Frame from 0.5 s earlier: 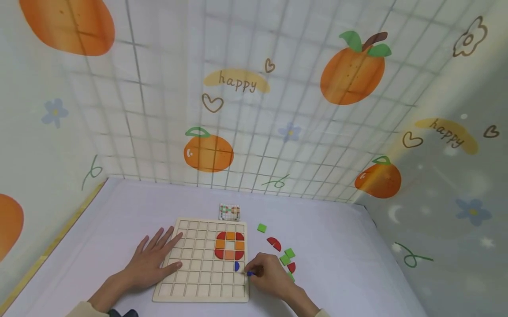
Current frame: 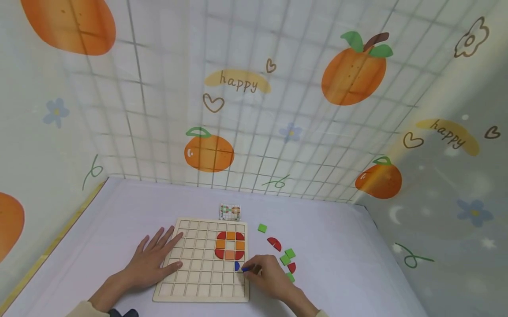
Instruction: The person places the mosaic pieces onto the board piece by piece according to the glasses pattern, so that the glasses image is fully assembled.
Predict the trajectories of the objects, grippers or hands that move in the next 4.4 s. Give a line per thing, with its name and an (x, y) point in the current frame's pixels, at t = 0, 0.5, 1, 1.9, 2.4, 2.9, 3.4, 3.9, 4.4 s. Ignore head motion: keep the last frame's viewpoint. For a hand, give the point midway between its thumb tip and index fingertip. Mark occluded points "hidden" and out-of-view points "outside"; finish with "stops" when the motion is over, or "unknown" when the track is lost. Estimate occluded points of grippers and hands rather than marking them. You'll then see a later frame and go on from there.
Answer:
blue semicircle tile: (247, 269) (237, 279) stops
blue semicircle tile: hidden hidden hidden hidden hidden hidden (266, 290) (257, 285) (229, 290)
right hand: (240, 271) (234, 279) (235, 281) (232, 285) (233, 279) (244, 278) (260, 293) (251, 286) (226, 288)

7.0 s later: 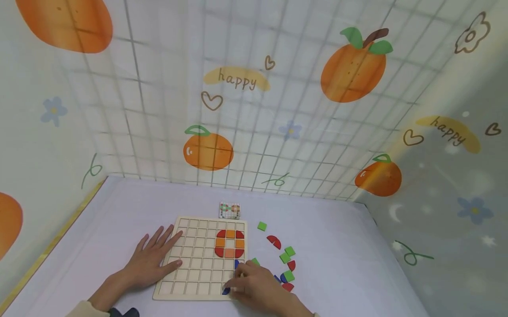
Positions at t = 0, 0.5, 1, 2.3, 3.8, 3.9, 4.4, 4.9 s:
green square tile: (255, 262) (255, 262) (255, 262) (257, 267) (210, 242) stops
right hand: (226, 291) (224, 289) (224, 290) (253, 267) (212, 243) (217, 241) (259, 230) (259, 227)

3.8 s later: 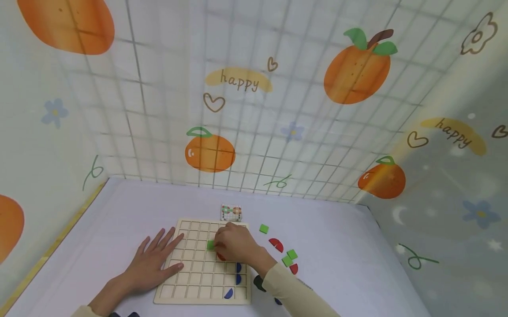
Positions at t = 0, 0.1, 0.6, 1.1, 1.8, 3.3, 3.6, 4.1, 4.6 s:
green square tile: (264, 228) (264, 228) (264, 230) (261, 228) (203, 241) (201, 245) stops
red quarter-circle tile: (273, 242) (273, 242) (273, 242) (273, 242) (273, 242) (272, 241) (270, 242) (268, 237) (223, 234)
right hand: (213, 246) (219, 244) (261, 232) (261, 230) (202, 243) (270, 245) (270, 244) (261, 239) (220, 229)

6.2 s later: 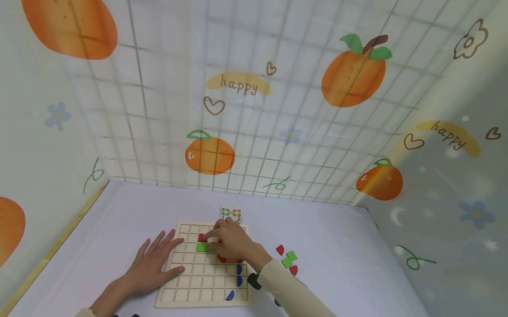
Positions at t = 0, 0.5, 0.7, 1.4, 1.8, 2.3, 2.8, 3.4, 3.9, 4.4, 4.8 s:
green square tile: (291, 256) (292, 255) (293, 255) (294, 253) (293, 248) (271, 228) (211, 227) (193, 237) stops
right hand: (205, 242) (251, 246) (271, 250) (290, 253) (289, 250) (266, 233) (210, 230) (197, 241) (192, 239) (202, 241) (249, 244)

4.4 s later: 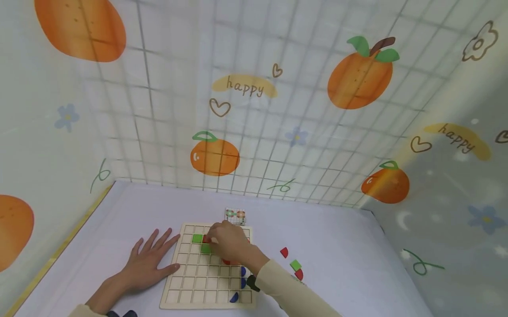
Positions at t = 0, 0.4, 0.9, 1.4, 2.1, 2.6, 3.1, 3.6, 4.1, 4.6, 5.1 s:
red quarter-circle tile: (284, 253) (284, 252) (284, 251) (262, 237) (189, 235) stops
green square tile: (295, 265) (295, 265) (295, 265) (295, 265) (295, 265) (295, 265) (295, 265) (295, 265) (296, 266) (297, 267) (284, 256)
right hand: (207, 243) (253, 247) (279, 251) (258, 239) (185, 234) (181, 239) (183, 240) (206, 240) (257, 257) (290, 269) (280, 257)

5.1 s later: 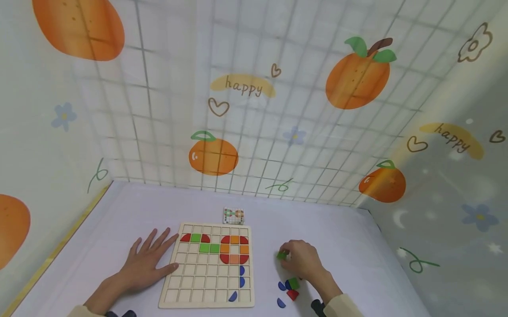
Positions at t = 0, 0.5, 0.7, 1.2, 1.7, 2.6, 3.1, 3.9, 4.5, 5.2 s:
green square tile: (283, 254) (223, 246) (204, 246) (183, 247) stops
red quarter-circle tile: (299, 273) (299, 273) (299, 273) (299, 273) (299, 273) (299, 273) (300, 272) (299, 258) (229, 246) (180, 256)
right hand: (279, 256) (220, 247) (203, 246) (188, 251) (186, 250) (248, 263) (295, 273) (288, 264) (226, 246) (182, 253)

